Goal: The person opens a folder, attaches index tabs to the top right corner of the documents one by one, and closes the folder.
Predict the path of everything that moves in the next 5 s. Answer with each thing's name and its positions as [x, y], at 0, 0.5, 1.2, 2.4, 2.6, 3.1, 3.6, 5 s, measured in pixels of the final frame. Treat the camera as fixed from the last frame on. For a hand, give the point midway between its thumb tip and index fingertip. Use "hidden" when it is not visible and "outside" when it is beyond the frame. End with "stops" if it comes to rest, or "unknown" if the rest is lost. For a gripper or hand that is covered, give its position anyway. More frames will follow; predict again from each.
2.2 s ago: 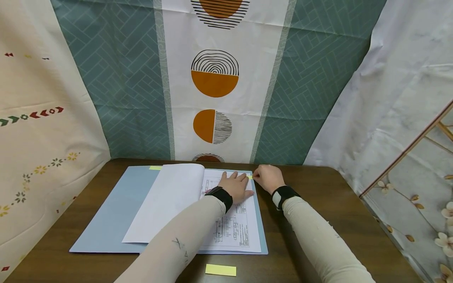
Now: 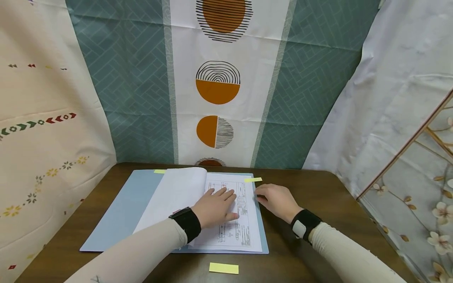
white sheet with technical drawing: [237, 214] [237, 214] [237, 214] [230, 211] [231, 210] [229, 206] [223, 197] [173, 202]
left hand: [234, 207] [237, 230] [235, 247] [231, 242] [230, 239] [225, 227] [207, 218] [197, 224]
right hand: [255, 198] [256, 219] [260, 245] [262, 251] stops

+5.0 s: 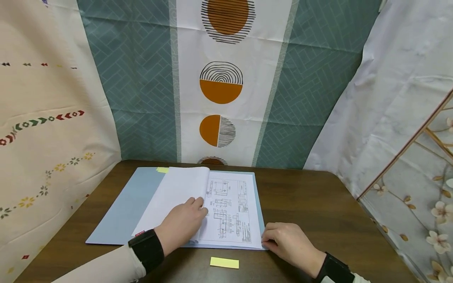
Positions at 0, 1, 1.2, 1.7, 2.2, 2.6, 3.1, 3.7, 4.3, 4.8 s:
left hand: [200, 220] [207, 219] [207, 219] [217, 229] [219, 255] [217, 267] [217, 269] [219, 268] [219, 265] [219, 264]

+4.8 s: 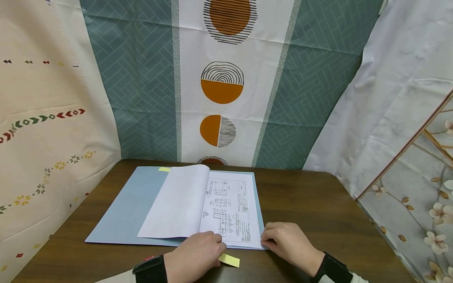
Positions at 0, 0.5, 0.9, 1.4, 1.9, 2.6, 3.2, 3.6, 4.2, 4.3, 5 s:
yellow index tab pad: [228, 259] [232, 240] [232, 229] [234, 223] [234, 224] [236, 227] [237, 229] stops
left hand: [219, 263] [224, 242] [225, 234] [228, 228] [230, 228] [230, 232] [231, 233] [232, 233] [232, 233] [232, 233] [231, 237]
right hand: [261, 246] [260, 243] [251, 231] [241, 229] [239, 230] [241, 232] [243, 231] [243, 229] [242, 231] [242, 231] [243, 227]

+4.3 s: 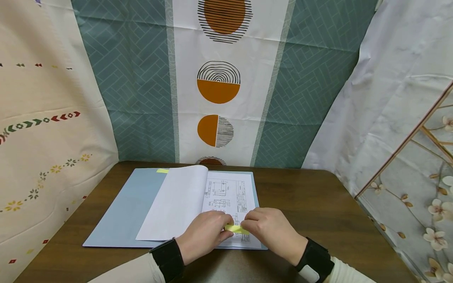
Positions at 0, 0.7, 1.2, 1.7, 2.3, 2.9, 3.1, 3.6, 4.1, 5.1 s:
yellow index tab pad: [236, 230] [237, 233] [238, 238] [236, 241] [230, 243] [232, 254] [231, 257] stops
yellow index tab: hidden [235, 228] [235, 229] [235, 230] [237, 224] [239, 223] [239, 223] [240, 223] [241, 221] [246, 204]
left hand: [230, 234] [230, 238] [229, 241] [227, 242] [222, 246] [221, 258] [220, 262] [220, 262] [222, 247] [212, 213]
right hand: [241, 231] [242, 227] [240, 229] [241, 229] [248, 225] [250, 225] [249, 226] [250, 225] [250, 224] [253, 206]

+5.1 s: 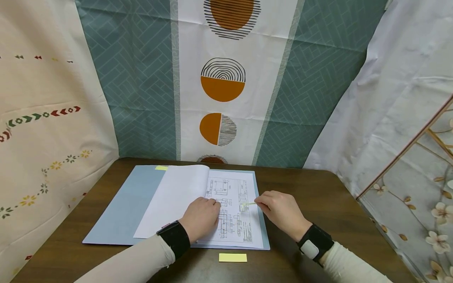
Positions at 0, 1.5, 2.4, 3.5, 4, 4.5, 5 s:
yellow index tab: [249, 204] [252, 175] stops
left hand: [215, 213] [215, 215] [215, 216] [215, 217] [229, 202] [249, 188] [252, 187]
right hand: [256, 206] [257, 174] [256, 176] [256, 180] stops

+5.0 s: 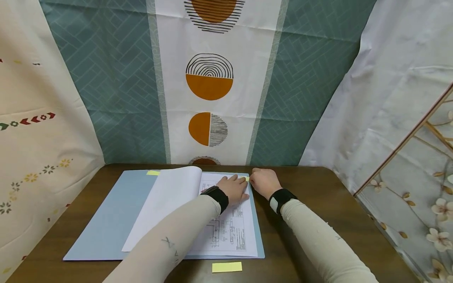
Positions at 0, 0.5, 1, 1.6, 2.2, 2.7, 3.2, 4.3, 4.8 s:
left hand: [246, 189] [244, 188] [241, 186] [242, 188] [239, 188] [231, 197] [224, 217] [219, 250] [220, 252]
right hand: [250, 182] [250, 183] [251, 183] [250, 183] [250, 182] [249, 183] [249, 194] [257, 239] [257, 247]

